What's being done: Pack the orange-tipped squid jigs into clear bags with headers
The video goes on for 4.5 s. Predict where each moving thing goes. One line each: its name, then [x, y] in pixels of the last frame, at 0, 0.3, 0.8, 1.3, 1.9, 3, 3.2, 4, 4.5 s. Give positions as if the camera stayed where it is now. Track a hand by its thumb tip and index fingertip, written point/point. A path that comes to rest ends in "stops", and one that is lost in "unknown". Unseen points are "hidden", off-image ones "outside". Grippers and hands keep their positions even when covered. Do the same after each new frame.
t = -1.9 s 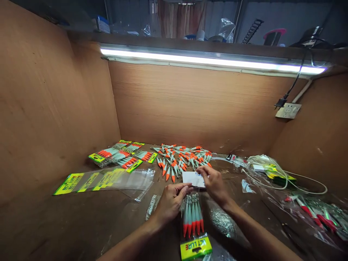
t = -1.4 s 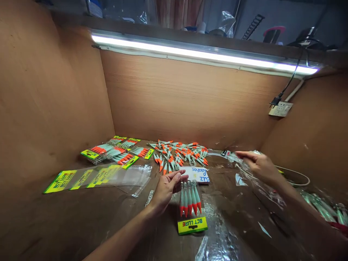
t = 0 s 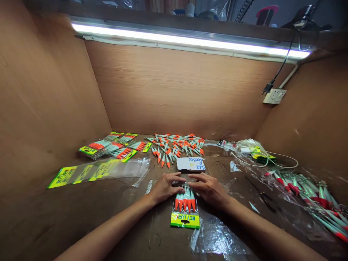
clear header bag packed with squid jigs: [185, 204] [184, 207] [183, 212] [105, 140] hidden hidden hidden hidden hidden
white cardboard sleeve with blue lettering: [191, 165] [191, 165] [191, 165] [188, 162] [177, 169] [183, 176] [176, 177] [177, 182] [177, 183]
orange-tipped squid jig: hidden hidden hidden hidden hidden [199, 150] [194, 168] [186, 189] [186, 189]
orange-tipped squid jig: hidden hidden hidden hidden hidden hidden hidden [187, 138] [199, 130]
left hand: [185, 191]/[187, 181] [180, 206]/[185, 184] [184, 198]/[181, 188] [128, 140]/[111, 129] [171, 202]/[170, 164] [181, 188]/[183, 162] [172, 188]/[171, 164] [172, 194]/[175, 168] [172, 195]/[174, 169]
right hand: [195, 187]/[187, 185] [204, 202]/[191, 196] [191, 188]/[188, 181] [194, 166]/[190, 165] [186, 152]/[188, 158] [199, 147]/[202, 151] [199, 167]/[199, 167] [191, 144]/[186, 144] [194, 131]/[194, 132]

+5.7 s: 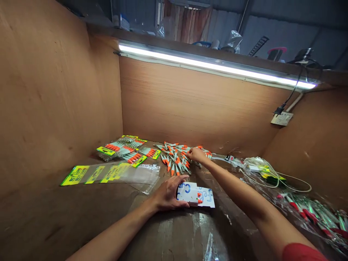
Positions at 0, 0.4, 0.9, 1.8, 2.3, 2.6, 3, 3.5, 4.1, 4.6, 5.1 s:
white cardboard sleeve with blue lettering: [195, 194] [196, 195] [195, 197] [197, 194] [195, 195] [196, 195] [195, 192] [194, 195] [194, 197] [194, 187] [195, 192]
orange-tipped squid jig: hidden hidden [209, 153] [214, 177] [205, 190] stops
orange-tipped squid jig: hidden hidden hidden [214, 177] [214, 177] [213, 176] [214, 180] [203, 186] [203, 179] [203, 179] hidden
orange-tipped squid jig: hidden hidden hidden hidden hidden hidden hidden hidden [188, 156] [210, 175] [202, 185]
left hand: [188, 208]/[190, 178] [189, 207]/[190, 177] [189, 212]/[190, 182] [190, 207]/[190, 179] [191, 208]/[191, 181] [190, 207]/[190, 181] [190, 205]/[189, 179] [190, 208]/[190, 180] [188, 213]/[191, 182] [186, 200]/[190, 175] [189, 204]/[192, 178]
right hand: [188, 153]/[190, 154] [189, 158]/[190, 155] [207, 155]/[210, 157] [220, 180]/[216, 177] [201, 196]/[199, 196] [210, 181]/[214, 181] [217, 184]/[217, 184] [201, 188]/[197, 188] [190, 156]/[188, 156] [214, 179]/[212, 179] [203, 186]/[199, 179]

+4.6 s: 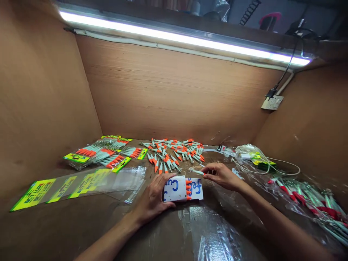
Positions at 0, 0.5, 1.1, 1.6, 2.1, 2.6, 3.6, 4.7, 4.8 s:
white cardboard sleeve with blue lettering: [182, 189] [184, 194] [179, 201] [190, 202] [195, 196] [206, 188] [210, 188] [199, 207] [201, 205]
clear bag with yellow header: [110, 181] [110, 181] [110, 181] [118, 182] [119, 175] [160, 158] [142, 190] [155, 203] [154, 203]
orange-tipped squid jig: [200, 173] [192, 185] hidden hidden hidden hidden hidden hidden hidden
left hand: [173, 206]/[176, 177] [177, 209]/[179, 180] [174, 208]/[176, 187] [120, 179]/[123, 172] [127, 157]/[126, 159] [160, 163]/[157, 165] [173, 187]/[170, 187] [182, 218]/[178, 212] [180, 215]/[177, 213]
right hand: [204, 177]/[201, 176] [192, 185]/[188, 179] [186, 197]/[178, 182] [202, 219]/[191, 224] [208, 215]/[202, 191] [224, 205]/[214, 178] [230, 203]/[220, 176] [217, 221]/[205, 188] [218, 220]/[205, 188]

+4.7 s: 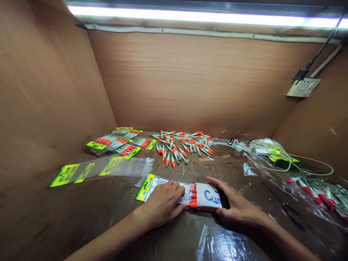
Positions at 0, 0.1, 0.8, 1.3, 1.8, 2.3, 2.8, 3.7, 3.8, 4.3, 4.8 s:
white cardboard sleeve with blue lettering: [202, 196] [204, 196] [199, 197] [192, 194] [193, 193] [191, 193] [187, 193] stops
left hand: [184, 205]/[181, 199] [182, 202]/[180, 199] [187, 208]/[186, 194] [182, 219]/[186, 181] [179, 192]/[179, 195] [189, 204]/[186, 199] [177, 216]/[183, 181] [173, 208]/[186, 180] [175, 207]/[186, 180] [177, 204]/[186, 179] [181, 220]/[189, 181]
right hand: [220, 212]/[209, 180] [221, 211]/[210, 180] [217, 215]/[207, 181] [209, 209]/[199, 176] [208, 208]/[199, 177] [203, 208]/[190, 190] [202, 208]/[191, 196] [201, 204]/[190, 191] [202, 204]/[191, 189] [203, 205]/[191, 184] [199, 206]/[186, 197]

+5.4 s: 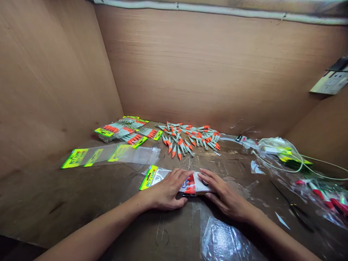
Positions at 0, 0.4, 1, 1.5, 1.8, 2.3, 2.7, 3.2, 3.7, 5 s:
white cardboard sleeve with blue lettering: [196, 183] [196, 183] [192, 187] [201, 182] [179, 131] [174, 133] [173, 134] [155, 120] [172, 135] [238, 157]
clear bag with yellow header: [166, 180] [166, 181] [171, 183] [170, 182] [178, 165] [183, 164] [181, 163] [179, 142] [187, 162] [189, 199]
left hand: [184, 201]/[197, 175] [190, 208]/[196, 173] [191, 210]/[192, 166] [206, 206]/[208, 171] [198, 156]/[194, 141] [186, 147]/[185, 136] [187, 145]/[186, 134] [181, 137]/[179, 122] [177, 137]/[183, 128] [172, 141]/[193, 142]
right hand: [209, 194]/[201, 177] [208, 195]/[199, 176] [206, 201]/[195, 187] [204, 199]/[193, 176] [236, 146]/[243, 106] [261, 136]/[270, 100] [254, 138]/[256, 109] [244, 140]/[240, 118] [240, 140]/[235, 120] [195, 194]/[191, 194]

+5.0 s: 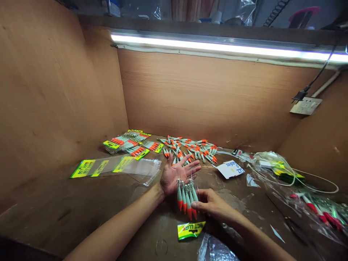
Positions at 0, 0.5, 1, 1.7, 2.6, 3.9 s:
clear bag with yellow header: [188, 207] [198, 194] [193, 198] [191, 199] [190, 203] [185, 209]
left hand: [174, 153]/[192, 154] [196, 181]/[197, 183] [197, 187]/[197, 185] [195, 189]/[195, 189] [197, 188]/[193, 196] [191, 190]/[190, 183]
right hand: [194, 202]/[190, 203] [201, 190]/[197, 191] [200, 193]/[197, 191] [197, 178]/[197, 179] [203, 171]/[202, 173] [198, 184]/[199, 187]

